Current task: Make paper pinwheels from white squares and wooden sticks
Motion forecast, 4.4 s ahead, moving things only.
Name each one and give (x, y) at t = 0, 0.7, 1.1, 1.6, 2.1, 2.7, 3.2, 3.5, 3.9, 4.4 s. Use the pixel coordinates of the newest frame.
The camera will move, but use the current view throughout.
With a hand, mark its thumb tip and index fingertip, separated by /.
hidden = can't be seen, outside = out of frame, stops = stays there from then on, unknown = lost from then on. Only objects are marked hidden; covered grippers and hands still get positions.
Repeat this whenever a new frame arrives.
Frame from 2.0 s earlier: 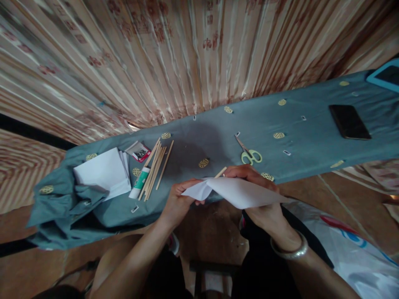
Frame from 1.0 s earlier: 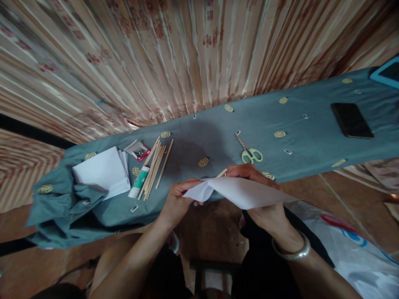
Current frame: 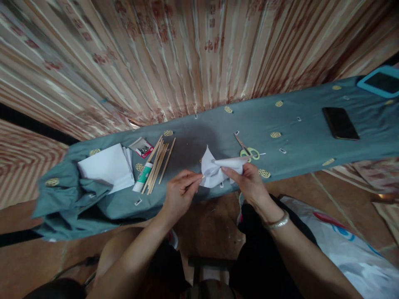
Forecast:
white paper pinwheel on wooden stick: (216, 169) (194, 185) (196, 182) (195, 182) (194, 182) (193, 181) stops
left hand: (200, 180)/(207, 181) (198, 205)/(194, 201) (200, 201)/(196, 199) (200, 200)/(198, 200) (196, 204)/(203, 204) (194, 201)/(203, 205) (193, 198)/(203, 204) stops
right hand: (221, 168)/(220, 165) (200, 180)/(199, 179) (198, 178)/(194, 170) (197, 178)/(195, 170) (198, 178)/(197, 172) (197, 177)/(199, 172) (197, 178)/(200, 173) (197, 178)/(200, 173) (196, 179)/(200, 173) (191, 177)/(198, 170)

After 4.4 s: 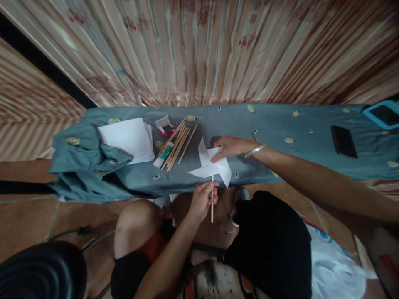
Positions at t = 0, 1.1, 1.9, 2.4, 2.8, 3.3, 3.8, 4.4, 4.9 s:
white paper pinwheel on wooden stick: (212, 164) (224, 126) (231, 119) (246, 136) (244, 131) (243, 127) (240, 125) (242, 129) (239, 126)
left hand: (217, 182)/(219, 185) (228, 149)/(227, 153) (230, 155)/(225, 152) (232, 165)/(229, 162) (230, 162)/(226, 159) (231, 161)/(226, 157) (230, 160)/(225, 156) (233, 162)/(226, 158) (230, 160)/(225, 156)
right hand: (212, 162)/(216, 157) (229, 159)/(223, 161) (218, 167)/(218, 170) (282, 129)/(278, 123) (270, 135)/(268, 134) (268, 140)/(259, 133) (251, 145)/(249, 137) (276, 131)/(261, 137) (260, 141)/(258, 142)

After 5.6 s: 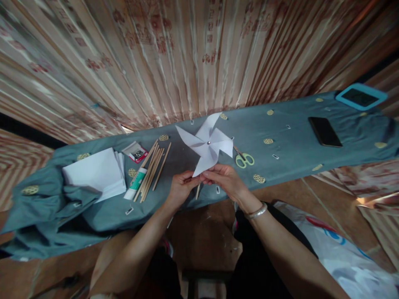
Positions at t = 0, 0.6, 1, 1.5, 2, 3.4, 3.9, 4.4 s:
white paper pinwheel on wooden stick: (209, 144) (209, 144) (205, 141) (206, 143) (206, 144) (202, 142) (205, 144) (201, 141)
right hand: (202, 172)/(202, 174) (231, 155)/(233, 151) (216, 164)/(220, 168) (198, 177)/(196, 179) (230, 149)/(231, 146) (232, 151)/(231, 158) (226, 153)/(230, 154) (214, 163)/(217, 166)

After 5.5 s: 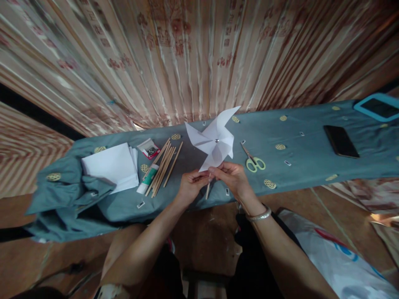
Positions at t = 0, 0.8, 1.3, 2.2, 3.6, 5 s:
white paper pinwheel on wooden stick: (216, 142) (205, 124) (239, 93) (281, 118) (287, 116) (276, 120)
left hand: (215, 179)/(212, 174) (213, 162)/(209, 158) (217, 168)/(215, 166) (220, 180)/(220, 179) (217, 182)/(219, 182) (153, 174)/(157, 171)
right hand: (208, 169)/(211, 174) (208, 176)/(209, 180) (239, 143)/(239, 148) (294, 143)/(299, 146) (301, 141)/(311, 143) (179, 162)/(176, 163)

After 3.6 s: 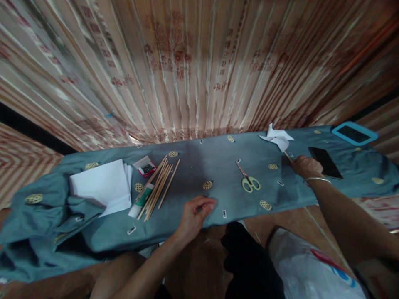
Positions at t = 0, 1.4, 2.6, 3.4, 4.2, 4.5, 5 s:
white paper square: (102, 185) (102, 185) (102, 185) (102, 185) (105, 186) (99, 187) (178, 162)
left hand: (215, 205)/(217, 205) (149, 196)/(154, 193) (155, 205)/(159, 200) (174, 218)/(179, 215) (189, 237)/(188, 237) (191, 237)/(189, 236) (190, 225)/(196, 220)
right hand: (292, 162)/(301, 165) (177, 181)/(173, 182) (169, 191)/(169, 185) (118, 262)/(116, 259) (123, 198)/(127, 200) (115, 197)/(122, 198) (195, 157)/(197, 154)

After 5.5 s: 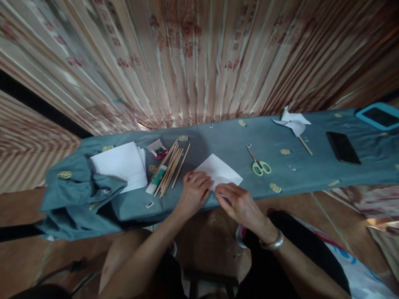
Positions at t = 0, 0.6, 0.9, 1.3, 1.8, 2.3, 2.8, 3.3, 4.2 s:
white paper square: (216, 174) (216, 167) (211, 167) (211, 166) (211, 166) (212, 167) (215, 169) (214, 170) (230, 178)
left hand: (211, 189)/(214, 183) (209, 184)/(213, 168) (220, 202)/(218, 181) (221, 201)/(216, 178) (222, 200)/(215, 177) (220, 200)/(214, 178) (198, 204)/(195, 185) (199, 203)/(196, 184) (218, 190)/(224, 189)
right hand: (218, 195)/(215, 194) (223, 167)/(221, 164) (222, 167)/(220, 162) (223, 166)/(218, 162) (221, 167)/(218, 163) (224, 174)/(225, 164) (245, 175)/(239, 167) (228, 175)/(229, 171) (243, 191)/(239, 183)

